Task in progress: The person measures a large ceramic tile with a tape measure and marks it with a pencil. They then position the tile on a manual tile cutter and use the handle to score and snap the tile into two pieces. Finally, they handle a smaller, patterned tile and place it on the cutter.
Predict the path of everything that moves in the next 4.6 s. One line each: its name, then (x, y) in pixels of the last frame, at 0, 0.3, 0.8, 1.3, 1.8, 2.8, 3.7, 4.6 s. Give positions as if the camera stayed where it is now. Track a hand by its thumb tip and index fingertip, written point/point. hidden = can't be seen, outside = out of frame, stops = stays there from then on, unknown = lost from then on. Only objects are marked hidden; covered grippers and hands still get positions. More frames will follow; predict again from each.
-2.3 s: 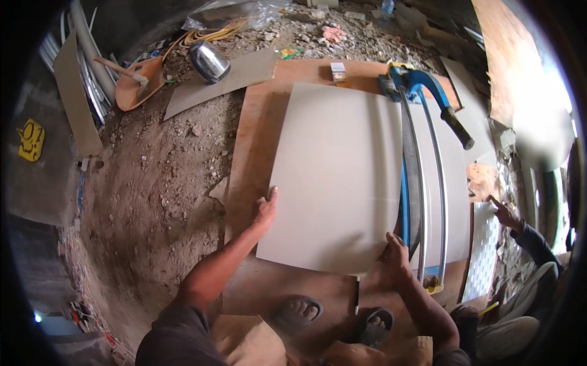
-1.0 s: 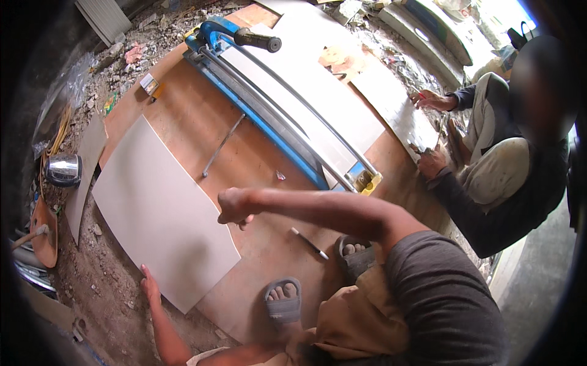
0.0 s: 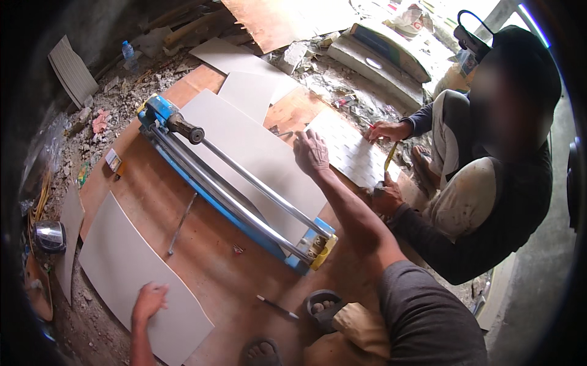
narrow beige tile piece with curved edge: (257, 156) (257, 156) (257, 156) (257, 156) (259, 164) (267, 148) (292, 72) hidden
blue tile cutter handle: (176, 120) (176, 120) (176, 120) (176, 120) (176, 120) (174, 106) (186, 121) (188, 106)
left hand: (167, 288)/(164, 295) (216, 293)/(209, 298) (215, 316)/(212, 321) (215, 308)/(211, 311) (168, 195)/(185, 205) (167, 100)/(183, 97) (192, 127)/(205, 132) unknown
right hand: (292, 148)/(297, 139) (285, 177)/(280, 173) (286, 175)/(288, 178) (290, 181)/(286, 179) (297, 148)/(309, 148) (303, 139)/(312, 150) (333, 43)/(341, 59) unknown

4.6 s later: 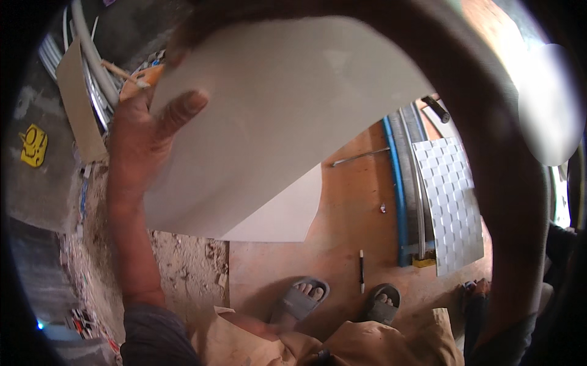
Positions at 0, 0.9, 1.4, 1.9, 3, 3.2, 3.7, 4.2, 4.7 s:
narrow beige tile piece with curved edge: (266, 114) (237, 192) (240, 190) (246, 190) (246, 183) (240, 169) stops
white patterned tile: (449, 203) (449, 203) (449, 203) (390, 168) (435, 212) (419, 196) (396, 195) (354, 186) (330, 163)
left hand: (206, 93)/(190, 91) (208, 172)/(197, 189) (210, 173)/(207, 190) (225, 177)/(212, 188) (216, 183)/(208, 189) (224, 181)/(216, 184) (300, 180)/(296, 188) (321, 165)/(328, 170) (299, 148)/(307, 153)
right hand: (182, 51)/(191, 16) (436, 224)/(437, 220) (452, 213)/(454, 215) (449, 211)/(447, 219) (436, 205)/(428, 215) (429, 200)/(421, 208) (416, 199)/(407, 210) (391, 187)/(384, 194) (418, 115)/(416, 116)

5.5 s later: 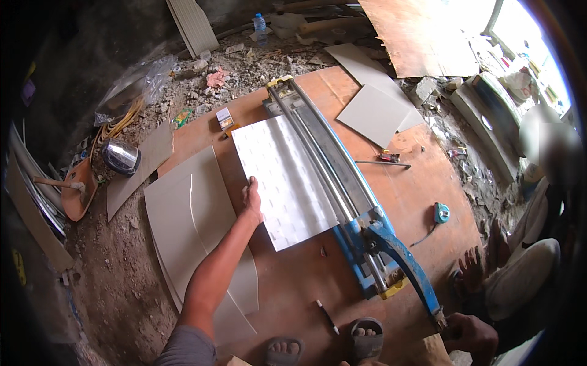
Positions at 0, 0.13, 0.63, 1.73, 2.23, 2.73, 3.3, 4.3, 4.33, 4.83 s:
white patterned tile: (289, 181) (292, 177) (296, 172) stops
blue tile cutter handle: (411, 270) (409, 269) (406, 275) (404, 276) (403, 274) (405, 277) (405, 275) (402, 278) stops
left hand: (251, 175)/(258, 180) (259, 169)/(267, 175) (268, 167)/(271, 174) (268, 163)/(276, 170) (269, 165)/(269, 176) stops
right hand: (443, 346)/(445, 326) (443, 342)/(445, 330) (437, 341)/(431, 327) (436, 351)/(429, 331) (433, 345)/(426, 332) (434, 348)/(430, 333) (436, 347)/(428, 332) (437, 349)/(428, 334) stops

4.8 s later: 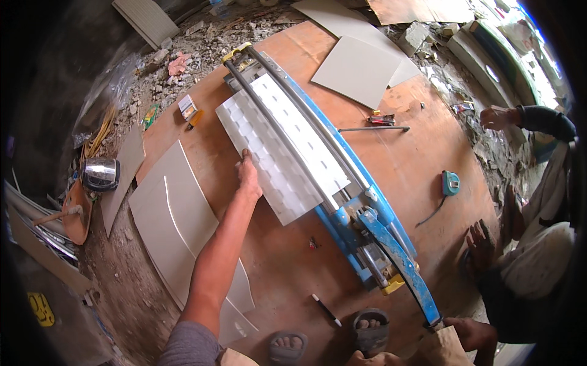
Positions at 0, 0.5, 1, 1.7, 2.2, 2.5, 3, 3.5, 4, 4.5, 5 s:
blue tile cutter handle: (405, 267) (399, 270) (399, 271) (404, 269) (405, 266) (401, 254) (393, 230) (393, 229) (343, 166) (262, 73) (248, 55)
right hand: (445, 354)/(436, 331) (438, 354)/(429, 331) (440, 352)/(435, 332) (441, 351)/(435, 332) (434, 342)/(427, 326) (428, 329)/(431, 302) (422, 314)/(427, 283) (424, 313)/(430, 283) (388, 240)/(388, 216) (289, 100)/(295, 114) (273, 71)/(288, 87)

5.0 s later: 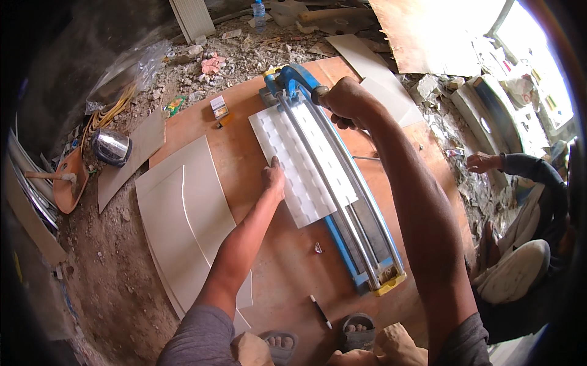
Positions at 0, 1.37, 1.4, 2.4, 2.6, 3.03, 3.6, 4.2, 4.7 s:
blue tile cutter handle: (307, 81) (308, 88) (308, 88) (303, 87) (308, 87) (301, 88) (306, 87) (306, 88) (313, 91)
left hand: (274, 156)/(274, 169) (272, 158)/(273, 171) (273, 158)/(274, 171) (277, 159)/(287, 161) (271, 156)/(284, 154) (261, 163)/(276, 159) (281, 169)/(279, 174) (279, 172)/(277, 175) (275, 167)/(277, 167)
right hand: (323, 99)/(332, 114) (324, 110)/(330, 126) (325, 109)/(331, 126) (322, 120)/(330, 126) (328, 119)/(334, 125) (320, 120)/(332, 127) (326, 119)/(338, 128) (323, 121)/(338, 132) (321, 114)/(327, 122)

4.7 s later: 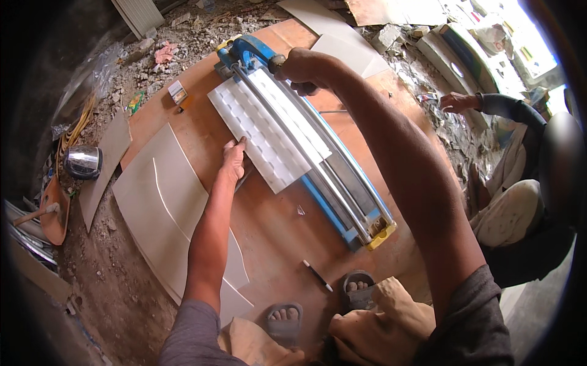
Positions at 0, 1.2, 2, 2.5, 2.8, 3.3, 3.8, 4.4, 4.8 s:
narrow beige tile piece with curved edge: (158, 231) (158, 231) (158, 231) (158, 231) (158, 231) (158, 231) (158, 231) (180, 249) (180, 252)
white patterned tile: (270, 130) (251, 229) (339, 222) (374, 204) (388, 188) (435, 166) (455, 196) (443, 201) (439, 203)
blue tile cutter handle: (264, 52) (269, 65) stops
left hand: (244, 138)/(246, 138) (226, 244)/(228, 244) (258, 243)/(259, 238) (211, 236)/(212, 231) (213, 236)/(215, 232) (209, 237)/(212, 234) (155, 246)/(148, 246) (165, 256)/(152, 262) (169, 258)/(154, 262)
right hand: (276, 74)/(285, 81) (306, 262)/(303, 257) (384, 256)/(384, 263) (407, 245)/(400, 247) (414, 235)/(404, 238) (455, 206)/(448, 208) (462, 215)/(455, 219) (440, 221)/(431, 230) (439, 216)/(432, 227)

